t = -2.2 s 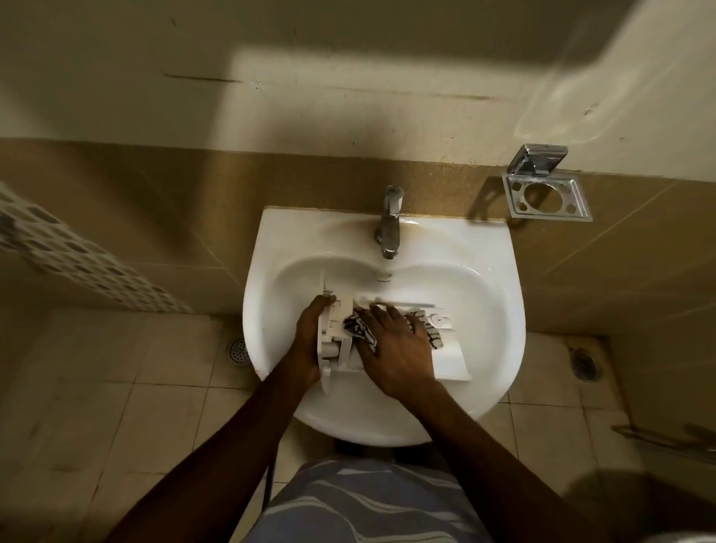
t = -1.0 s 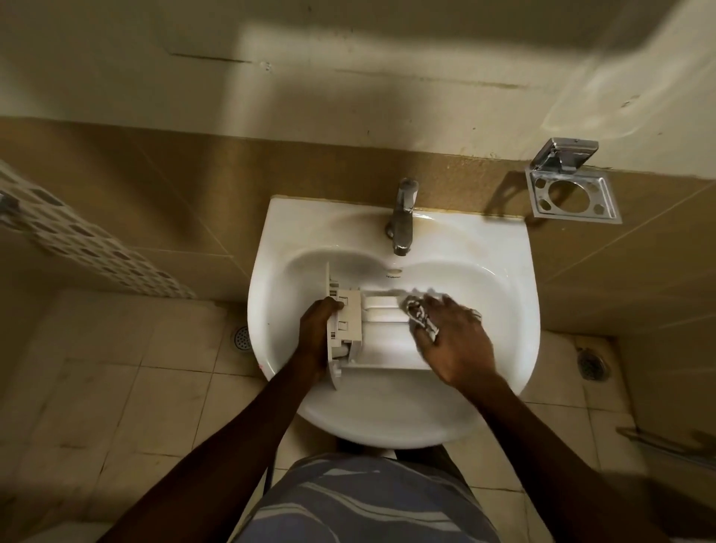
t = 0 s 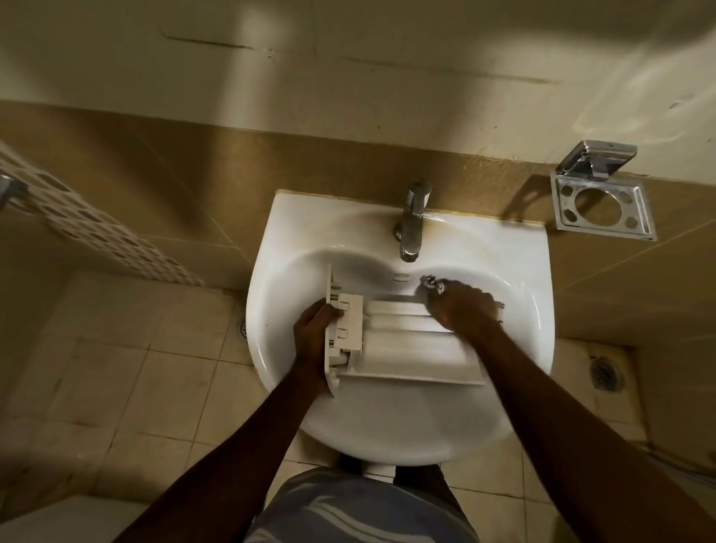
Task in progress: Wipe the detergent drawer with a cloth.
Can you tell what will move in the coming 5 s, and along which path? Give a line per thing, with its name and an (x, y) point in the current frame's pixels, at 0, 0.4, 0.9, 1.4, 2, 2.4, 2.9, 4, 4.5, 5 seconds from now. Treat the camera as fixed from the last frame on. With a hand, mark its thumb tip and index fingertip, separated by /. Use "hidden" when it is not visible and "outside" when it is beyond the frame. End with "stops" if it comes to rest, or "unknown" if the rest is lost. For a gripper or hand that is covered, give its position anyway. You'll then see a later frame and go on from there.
white plastic detergent drawer: (401, 338) (394, 337) (393, 337) (398, 338) (399, 338) (393, 336) (396, 336) (391, 328) (394, 329) (396, 307)
black and white checked cloth: (439, 289) (420, 299) (437, 319) (370, 341) (364, 328) (427, 313) (436, 321) (427, 290) (439, 277) (426, 279)
left hand: (342, 312)/(347, 309) (342, 313)/(346, 311) (344, 300)/(353, 307) (325, 301)/(356, 308) (327, 306)/(353, 307) (329, 284)/(360, 307) (346, 281)/(353, 307) (345, 302)/(343, 271) (347, 299)/(336, 261) (330, 264)/(344, 279)
right hand: (427, 284)/(443, 296) (403, 311)/(406, 286) (414, 323)/(428, 304) (342, 361)/(342, 316) (333, 337)/(337, 298) (413, 328)/(422, 300) (420, 339)/(432, 311) (408, 278)/(408, 299) (434, 275)/(436, 303) (410, 283)/(418, 286)

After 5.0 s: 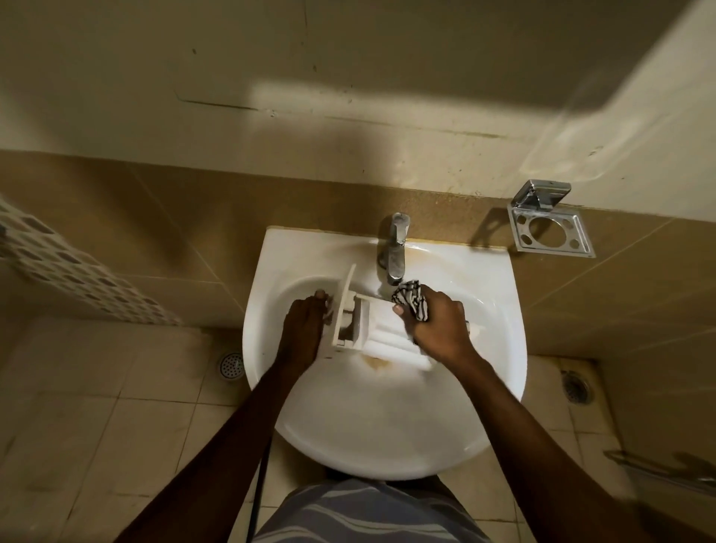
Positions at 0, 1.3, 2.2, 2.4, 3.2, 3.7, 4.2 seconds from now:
white plastic detergent drawer: (386, 327) (407, 346) stops
black and white checked cloth: (412, 300) (383, 335) (409, 328) (380, 323) (389, 352) (389, 346) (406, 372)
left hand: (323, 291)/(336, 305) (346, 303)/(358, 315) (341, 303)/(348, 314) (340, 303)/(348, 311) (340, 306)/(353, 323) stops
right hand: (398, 304)/(405, 307) (361, 353)/(355, 313) (406, 330)/(409, 335) (379, 327)/(380, 330) (377, 381)/(371, 350) (374, 352)/(382, 353) (402, 400)/(392, 371)

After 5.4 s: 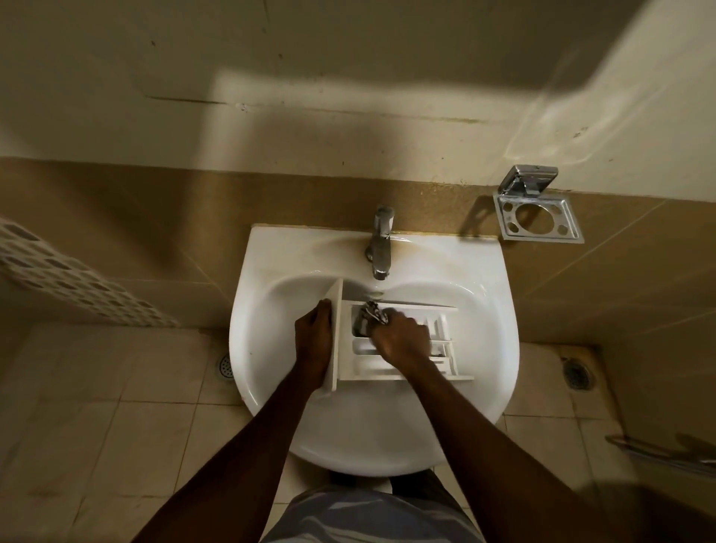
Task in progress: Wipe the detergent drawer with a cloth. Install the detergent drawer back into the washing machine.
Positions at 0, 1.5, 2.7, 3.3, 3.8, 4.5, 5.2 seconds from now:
white plastic detergent drawer: (395, 340) (427, 347) (396, 333) (213, 501) outside hidden hidden
black and white checked cloth: (373, 318) (410, 317) (539, 218) (539, 218) hidden hidden hidden
left hand: (326, 303)/(342, 318) (359, 282)/(373, 295) (298, 290)/(319, 304) (11, 520)/(116, 481) outside unknown
right hand: (368, 318)/(377, 326) (418, 329)/(409, 326) (469, 307)/(481, 288) (321, 425)/(321, 425) outside unknown

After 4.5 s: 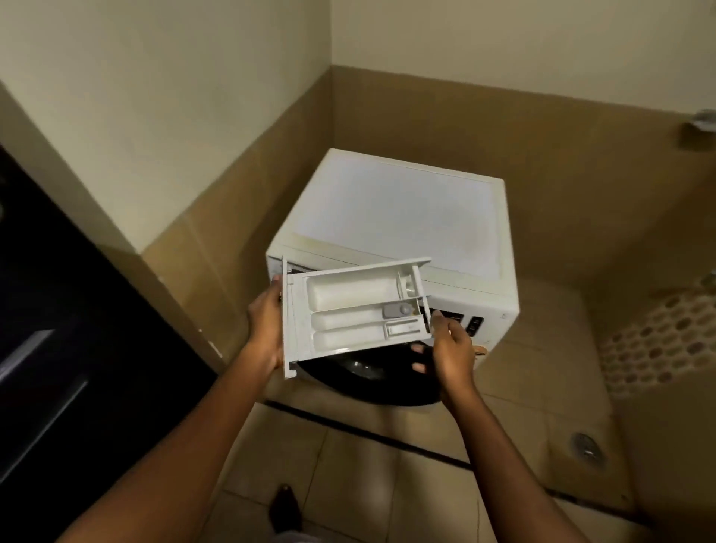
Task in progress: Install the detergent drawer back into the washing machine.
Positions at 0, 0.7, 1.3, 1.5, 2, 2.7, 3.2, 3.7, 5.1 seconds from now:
white plastic detergent drawer: (352, 310) (249, 306) (278, 320) (279, 317) (285, 306) (302, 285) (292, 312) (301, 293) (279, 264)
left hand: (285, 278)/(299, 288) (189, 327)/(202, 333) (225, 352)/(241, 347) (228, 350)/(245, 343) (246, 335)/(255, 332) (278, 275)/(283, 272) (254, 325)/(261, 326) (270, 291)/(282, 287) (391, 228)/(389, 190)
right hand: (437, 314)/(426, 319) (298, 287)/(298, 278) (320, 295)/(317, 292) (321, 293)/(319, 296) (323, 280)/(326, 288) (338, 260)/(333, 245) (340, 259)/(335, 245) (338, 261)/(334, 245) (432, 236)/(463, 208)

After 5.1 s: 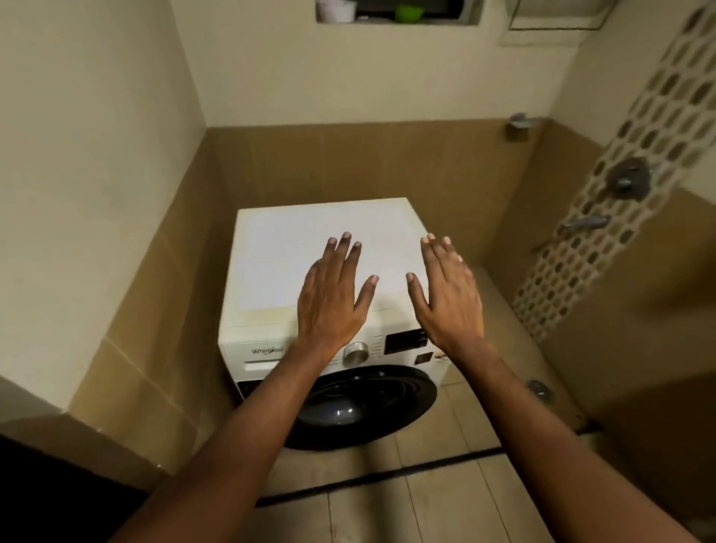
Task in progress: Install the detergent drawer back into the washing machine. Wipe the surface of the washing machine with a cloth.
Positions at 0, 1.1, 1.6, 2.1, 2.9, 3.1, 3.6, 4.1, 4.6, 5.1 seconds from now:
black and white checked cloth: hidden outside outside outside outside outside outside outside (526, 335) (317, 313)
left hand: (370, 278)/(354, 243) outside outside outside outside outside outside outside (473, 337)/(455, 290) (275, 336)/(265, 304)
right hand: (412, 274)/(428, 241) outside outside outside outside outside outside outside (525, 348)/(515, 316) (337, 338)/(311, 301)

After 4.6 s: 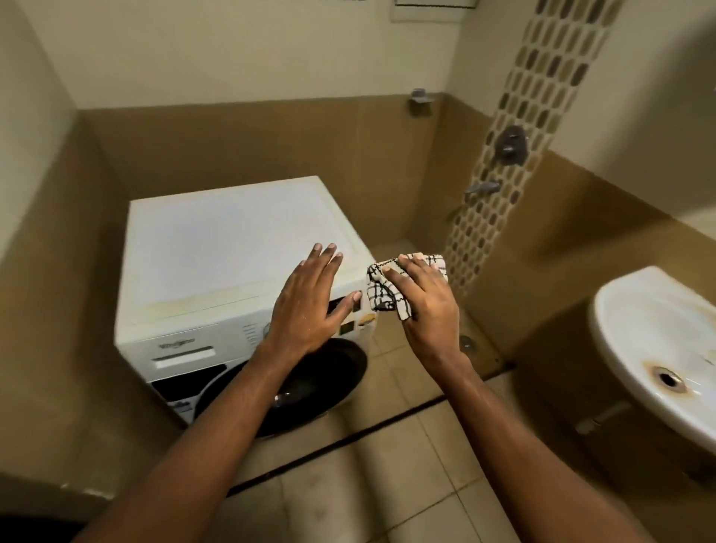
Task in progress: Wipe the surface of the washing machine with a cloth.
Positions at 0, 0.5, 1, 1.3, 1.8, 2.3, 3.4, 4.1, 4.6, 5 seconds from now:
black and white checked cloth: (402, 283) (214, 294) (181, 300) (149, 322) (162, 312) (199, 320) (214, 359) (170, 376) (163, 365) (168, 357)
left hand: (356, 292)/(340, 252) (169, 325)/(157, 294) (107, 339)/(95, 321) (89, 330)/(84, 312) (103, 317)/(113, 303) (99, 323)/(127, 327) (96, 324)/(126, 331) (99, 330)/(131, 325) stops
right hand: (405, 296)/(391, 268) (239, 317)/(206, 283) (144, 312)/(162, 287) (126, 350)/(126, 319) (134, 337)/(141, 313) (176, 317)/(191, 304) (200, 359)/(209, 335) (148, 370)/(157, 348) (153, 366)/(139, 347) (156, 353)/(150, 332)

